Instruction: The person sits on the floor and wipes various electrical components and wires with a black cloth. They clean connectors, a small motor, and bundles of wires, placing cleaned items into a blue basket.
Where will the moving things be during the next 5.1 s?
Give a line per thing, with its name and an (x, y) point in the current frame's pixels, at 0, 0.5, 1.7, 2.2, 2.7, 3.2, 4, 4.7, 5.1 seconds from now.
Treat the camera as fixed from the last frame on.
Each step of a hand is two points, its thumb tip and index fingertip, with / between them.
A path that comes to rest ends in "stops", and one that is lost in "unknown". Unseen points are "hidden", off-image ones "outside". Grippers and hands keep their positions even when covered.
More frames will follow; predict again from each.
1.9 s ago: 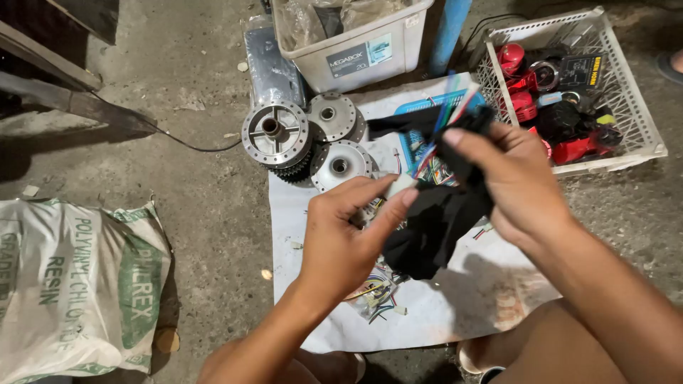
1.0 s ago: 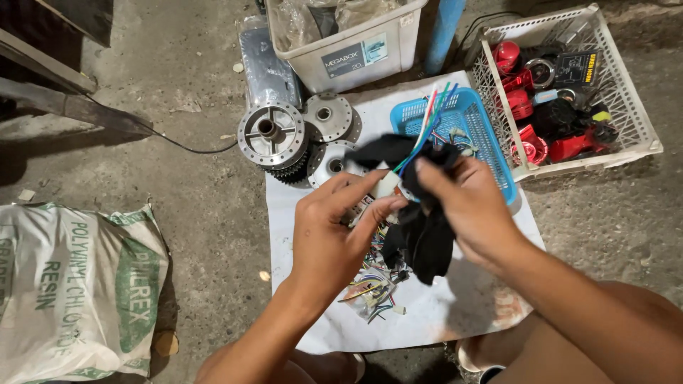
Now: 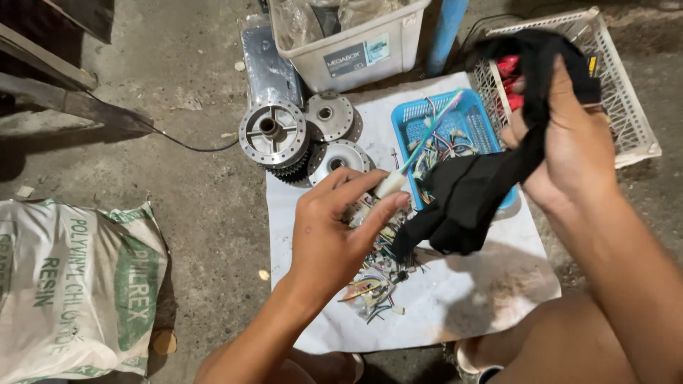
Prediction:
black cloth: (482, 176) (428, 218) (434, 217) (429, 214) (439, 233) (422, 234) (409, 252) (404, 262) (391, 267)
white connector with colored wires: (394, 181) (393, 177) (374, 192) (381, 192) (391, 193) (389, 189) (403, 194) (396, 206) (393, 209)
left hand: (404, 199)/(392, 177) (399, 196)/(389, 169) (388, 200)/(379, 185) (393, 202)/(382, 180) (394, 197)/(407, 182) (390, 195)/(392, 183) (395, 208)/(403, 190) (397, 215)/(408, 193) (385, 215)/(401, 195)
right hand: (563, 64)/(527, 90) (420, 169)/(414, 177) (413, 202)/(416, 208) (409, 204)/(412, 210) (408, 212)/(413, 219) (403, 218)/(395, 213) (415, 207)/(428, 236) (410, 209)/(410, 245) (408, 214)/(394, 242)

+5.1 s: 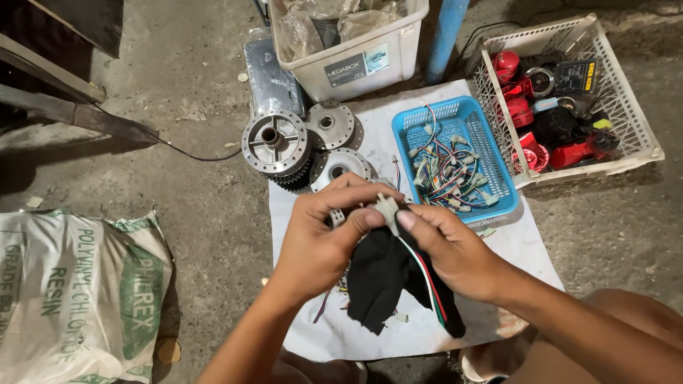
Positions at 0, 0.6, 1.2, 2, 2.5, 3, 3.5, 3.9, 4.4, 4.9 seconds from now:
black cloth: (388, 271) (393, 266) (412, 272) (409, 257) (404, 251) (414, 239) (431, 221) (421, 228) stops
white connector with colored wires: (390, 213) (394, 218) (389, 219) (370, 205) (374, 193) (360, 186) (348, 190) (368, 187) (389, 178) (391, 182)
left hand: (381, 219)/(396, 199) (388, 215)/(405, 196) (380, 224)/(405, 202) (363, 194)/(380, 185) (370, 198)/(394, 192) (371, 187)/(365, 153) (364, 190)/(354, 165) (381, 203)/(381, 158) (389, 211)/(389, 171) (390, 210)/(394, 179)
right hand: (404, 218)/(391, 246) (404, 217)/(412, 249) (395, 228)/(412, 254) (389, 216)/(392, 242) (373, 210)/(388, 228) (389, 182)/(400, 207) (441, 150)/(437, 190) (398, 194)/(400, 211) (408, 181)/(405, 181) (408, 185)/(411, 196)

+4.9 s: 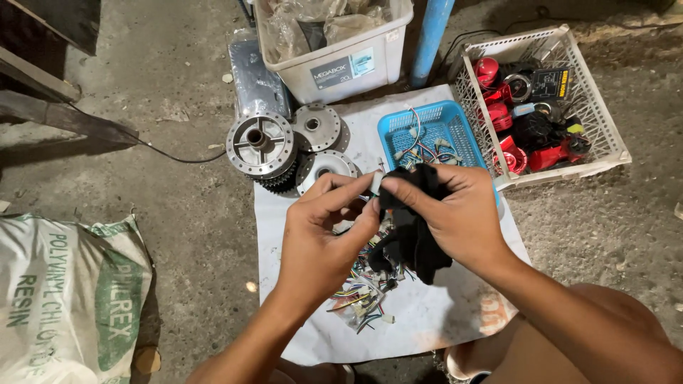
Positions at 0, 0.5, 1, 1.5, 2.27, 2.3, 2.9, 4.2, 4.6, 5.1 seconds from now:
left hand: (376, 212)/(380, 181) (371, 209)/(377, 181) (375, 212)/(383, 180) (377, 212)/(385, 184) (376, 201)/(375, 168) (376, 200)/(377, 169) (377, 204)/(381, 184) (381, 210)/(391, 219) (379, 211)/(389, 224) (377, 207)/(387, 197)
right hand: (393, 187)/(396, 198) (394, 197)/(392, 198) (395, 195)/(397, 207) (396, 195)/(390, 199) (401, 181)/(397, 186) (397, 189)/(396, 193) (403, 190)/(398, 187) (391, 196)/(382, 183) (391, 199)/(387, 193) (388, 205)/(385, 163)

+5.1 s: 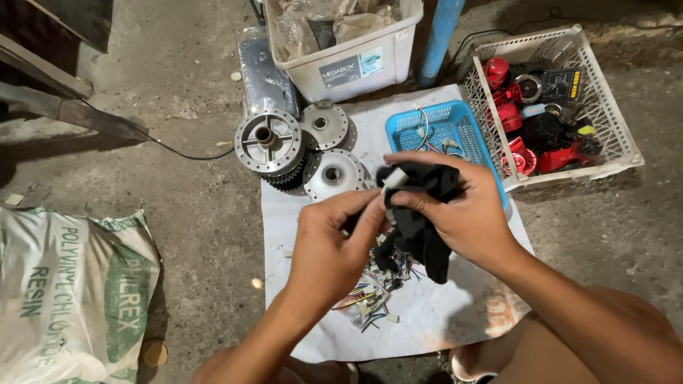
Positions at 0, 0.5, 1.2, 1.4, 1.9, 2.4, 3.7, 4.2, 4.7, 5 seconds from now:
white connector with colored wires: (394, 180) (394, 188) (400, 188) (395, 189) (382, 178) (380, 176) (396, 189) stops
left hand: (384, 206)/(393, 196) (389, 211)/(397, 205) (389, 202)/(403, 229) (385, 206)/(401, 230) (372, 190)/(393, 215) (372, 191)/(392, 212) (394, 205)/(390, 228) (395, 205)/(385, 232) (392, 202)/(378, 234) (391, 207)/(381, 221)
right hand: (394, 204)/(392, 162) (418, 190)/(393, 178) (398, 194)/(400, 174) (415, 183)/(400, 176) (399, 191)/(383, 164) (387, 196)/(393, 148) (404, 204)/(404, 181) (402, 208)/(404, 179) (407, 199)/(402, 182) (408, 203)/(404, 181)

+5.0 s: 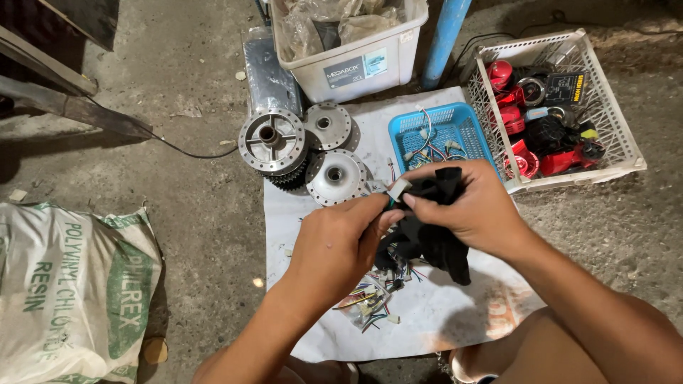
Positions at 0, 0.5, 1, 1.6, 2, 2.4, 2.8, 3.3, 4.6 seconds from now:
black cloth: (430, 233) (439, 209) (421, 235) (417, 246) (413, 245) (410, 241) (413, 253) (421, 219) (401, 241)
white connector with colored wires: (398, 191) (380, 168) (397, 172) (381, 195) (382, 199) (359, 184) (284, 150) (362, 179) (366, 186)
left hand: (392, 207)/(383, 221) (371, 187)/(397, 193) (394, 195)/(388, 185) (386, 188)/(390, 185) (387, 191)/(389, 181) (355, 170)/(362, 161) (269, 141)/(280, 134) (367, 187)/(367, 173) (373, 193)/(371, 188)
right hand: (410, 204)/(406, 182) (425, 148)/(423, 152) (399, 191)/(399, 182) (391, 216)/(392, 207) (389, 220)/(393, 212) (381, 228)/(383, 224) (397, 250)/(387, 237) (417, 183)/(415, 168) (388, 220)/(386, 207)

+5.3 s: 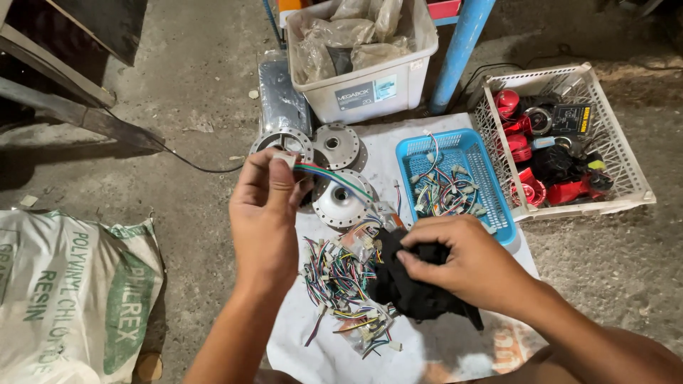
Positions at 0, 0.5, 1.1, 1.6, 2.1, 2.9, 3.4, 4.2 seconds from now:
black cloth: (416, 284) (420, 259) (431, 253) (426, 256) (432, 254) (430, 261) (431, 254) (431, 261)
white connector with colored wires: (293, 164) (343, 184) (401, 208) (395, 205) (401, 214) (404, 208) (408, 214) (405, 216)
left hand: (281, 164)/(288, 158) (406, 243)/(387, 234) (410, 236)/(392, 222) (397, 233)/(400, 213) (398, 230)/(400, 212) (399, 222)/(398, 206) (399, 230)/(405, 209) (397, 227)/(401, 219)
right hand: (407, 264)/(406, 257) (416, 236)/(405, 216) (424, 219)/(419, 205) (419, 223)/(413, 207) (419, 220)/(411, 209) (425, 228)/(421, 201) (421, 224)/(413, 219) (417, 233)/(405, 212)

